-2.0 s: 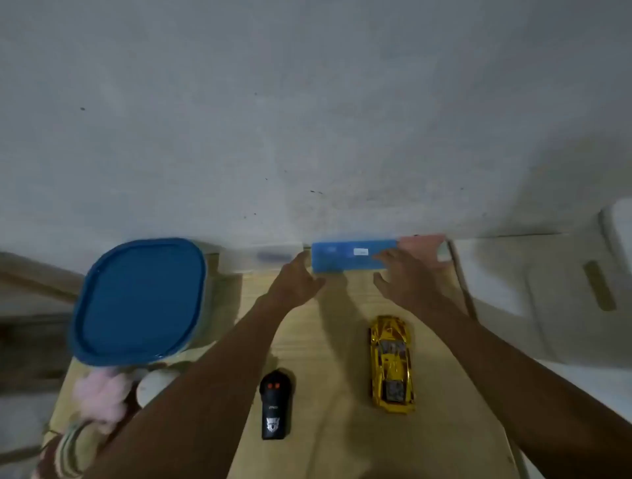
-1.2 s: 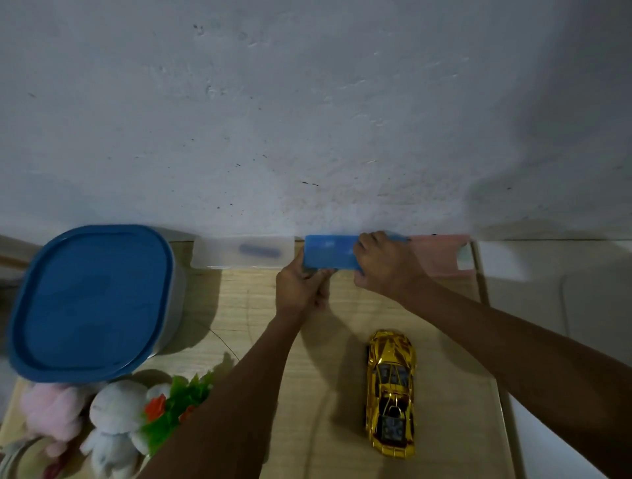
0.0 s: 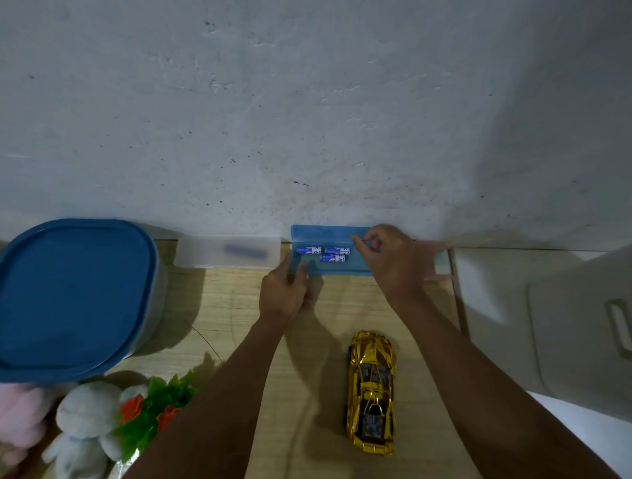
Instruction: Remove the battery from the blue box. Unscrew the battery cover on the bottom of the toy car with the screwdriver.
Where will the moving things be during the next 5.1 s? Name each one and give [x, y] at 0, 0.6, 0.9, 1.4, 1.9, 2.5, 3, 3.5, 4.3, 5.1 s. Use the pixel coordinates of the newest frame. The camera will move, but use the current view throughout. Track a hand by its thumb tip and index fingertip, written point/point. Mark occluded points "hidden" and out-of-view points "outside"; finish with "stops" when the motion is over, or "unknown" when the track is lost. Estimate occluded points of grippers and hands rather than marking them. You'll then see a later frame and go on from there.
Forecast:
bunch of blue batteries: [327, 254] [302, 251] [304, 257] [307, 268] [329, 257] [381, 296] [381, 295] [362, 287] [355, 283] [357, 280]
left hand: [304, 261]/[300, 251] [289, 264]/[301, 257] [288, 265]/[303, 265] [289, 264]/[300, 265] [289, 264]/[297, 258] [326, 290]/[320, 270] [338, 260]/[323, 251] [328, 267]/[330, 263] [327, 267]/[330, 259] [228, 274]/[188, 256]
right hand: [357, 235]/[368, 242] [313, 258]/[306, 240] [305, 262]/[307, 261] [309, 272]/[311, 270] [323, 254]/[328, 259] [372, 292]/[375, 309] [375, 292]/[372, 286] [358, 284]/[358, 276] [354, 300]/[360, 286] [273, 263]/[270, 251]

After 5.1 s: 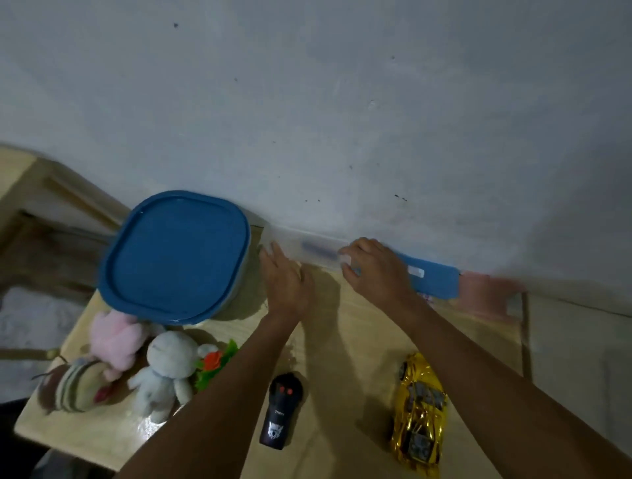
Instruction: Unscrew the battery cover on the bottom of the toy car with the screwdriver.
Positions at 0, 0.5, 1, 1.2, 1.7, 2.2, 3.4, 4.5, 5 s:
clear plastic box: [307, 249] [288, 244] [283, 243] [288, 244] [302, 244] [308, 241] [314, 252] stops
black-handled screwdriver: hidden hidden hidden hidden [309, 248] [315, 250] [388, 327] [483, 449] [479, 411]
gold toy car: [420, 415] [420, 415] [420, 415] [420, 415] [420, 415] [420, 415] [420, 415] [417, 403] [382, 362]
left hand: [303, 267]/[272, 243] [288, 256]/[262, 246] [289, 254]/[266, 246] [291, 255]/[266, 242] [294, 259]/[279, 253] [295, 257]/[278, 253] [306, 299]/[293, 284] [432, 407]/[412, 384] [388, 375]/[396, 364]
right hand: [346, 265]/[345, 255] [300, 260]/[309, 245] [298, 257]/[303, 243] [303, 248]/[316, 245] [324, 239]/[327, 240] [319, 255]/[324, 253] [385, 334]/[381, 349] [462, 431]/[454, 439] [458, 406]/[456, 422]

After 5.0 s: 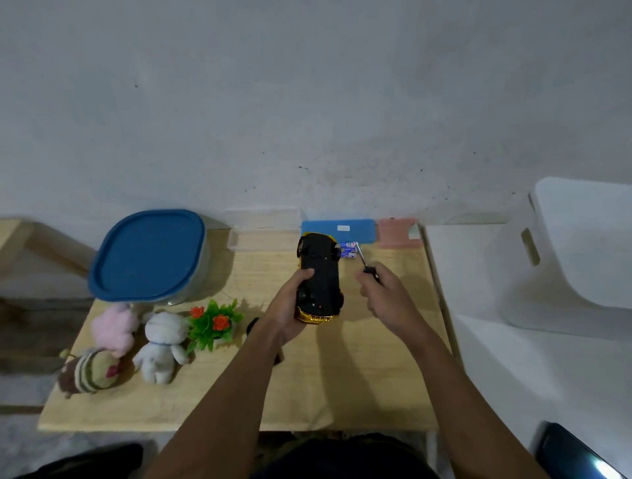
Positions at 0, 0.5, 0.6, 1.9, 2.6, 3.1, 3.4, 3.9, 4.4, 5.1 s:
black-handled screwdriver: [367, 267] [332, 272] [332, 271] [337, 265] [341, 263] [340, 254] stops
left hand: [316, 273]/[328, 275] [310, 278]/[330, 286] [309, 279]/[329, 287] [301, 264]/[318, 262] stops
right hand: [358, 272]/[361, 283] [324, 276]/[317, 254] [325, 276]/[316, 256] [341, 264]/[345, 274] [345, 258]/[347, 270] [346, 247]/[347, 257] [345, 256]/[359, 266] [340, 253]/[347, 254] [338, 260]/[343, 251] [338, 245]/[367, 259]

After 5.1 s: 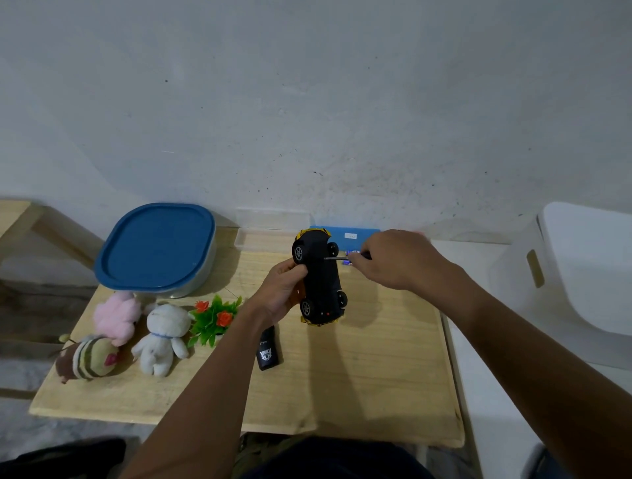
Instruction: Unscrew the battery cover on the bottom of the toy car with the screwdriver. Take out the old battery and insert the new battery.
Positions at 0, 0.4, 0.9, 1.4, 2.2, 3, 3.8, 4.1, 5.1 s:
black-handled screwdriver: [351, 257] [348, 257] [342, 258] [344, 258] [353, 258] [363, 253] [375, 251] [391, 295] [391, 317]
gold toy car: [319, 277] [318, 278] [320, 279] [320, 279] [320, 282] [323, 285] [321, 286] [313, 289] [310, 297]
black battery cover: [323, 278] [323, 278] [323, 278] [323, 278] [323, 278] [323, 278] [346, 271] [366, 310] [362, 328]
left hand: [312, 270]/[322, 267] [311, 271]/[320, 267] [312, 272]/[322, 267] [314, 272]/[325, 267] [315, 274]/[325, 270] [315, 273]/[331, 274] [312, 277]/[327, 274] [305, 280]/[318, 279] [300, 289]/[313, 287]
right hand: [349, 250]/[377, 266] [349, 246]/[374, 265] [341, 250]/[373, 263] [344, 251]/[367, 258] [346, 256]/[349, 246] [345, 273]/[352, 272] [358, 262]/[363, 268] [376, 301]/[376, 309] [384, 321]/[390, 321]

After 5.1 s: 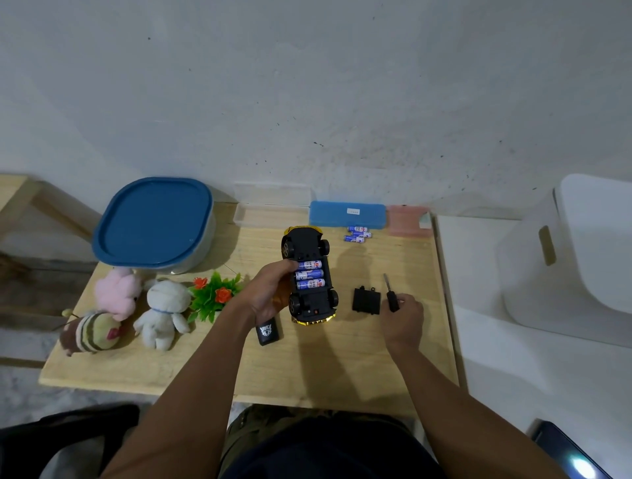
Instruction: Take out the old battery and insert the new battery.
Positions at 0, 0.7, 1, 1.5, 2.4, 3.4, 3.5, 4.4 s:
black-handled screwdriver: [391, 295] [390, 309] [389, 318] [387, 341] stops
gold toy car: [309, 275] [315, 271] [317, 269] [320, 269] [323, 257] [314, 258] stops
blue AA battery: [310, 265] [310, 265] [310, 265] [321, 263] [323, 251] [331, 262] [329, 261] [325, 269]
left hand: [299, 266]/[313, 264] [304, 255]/[322, 260] [309, 254]/[326, 257] [317, 259]/[329, 256] [317, 245]/[331, 245] [300, 242]/[325, 245] [300, 241]/[323, 245] [301, 232]/[324, 239]
right hand: [386, 299]/[392, 299] [330, 274]/[329, 266] [328, 267]/[331, 257] [335, 260]/[333, 254] [332, 240]/[337, 246] [309, 258]/[307, 248] stops

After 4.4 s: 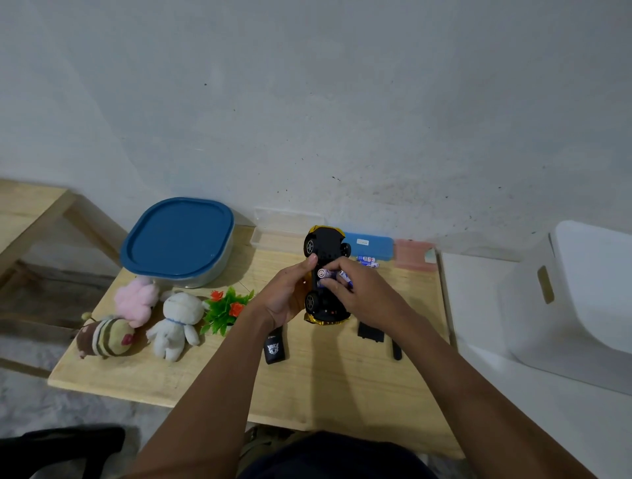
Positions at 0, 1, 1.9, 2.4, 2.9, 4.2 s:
gold toy car: [326, 275] [320, 262] [322, 262] [326, 265] [329, 268] [341, 315]
blue AA battery: [345, 279] [363, 277] [354, 279] [361, 281] [369, 282] hidden
blue AA battery: [326, 274] [360, 273] [351, 277] [360, 279] [367, 280] hidden
blue AA battery: [335, 281] [335, 281] [329, 273] [337, 279] [338, 284] [413, 285]
left hand: [318, 253]/[338, 262] [307, 244]/[329, 251] [318, 253]/[331, 253] [321, 254]/[334, 255] [321, 250]/[339, 256] [336, 296]/[342, 303]
right hand: [322, 278]/[321, 272] [341, 266]/[336, 273] [328, 272]/[336, 271] [333, 271]/[343, 279] [339, 280]/[346, 277] [404, 278]/[393, 287]

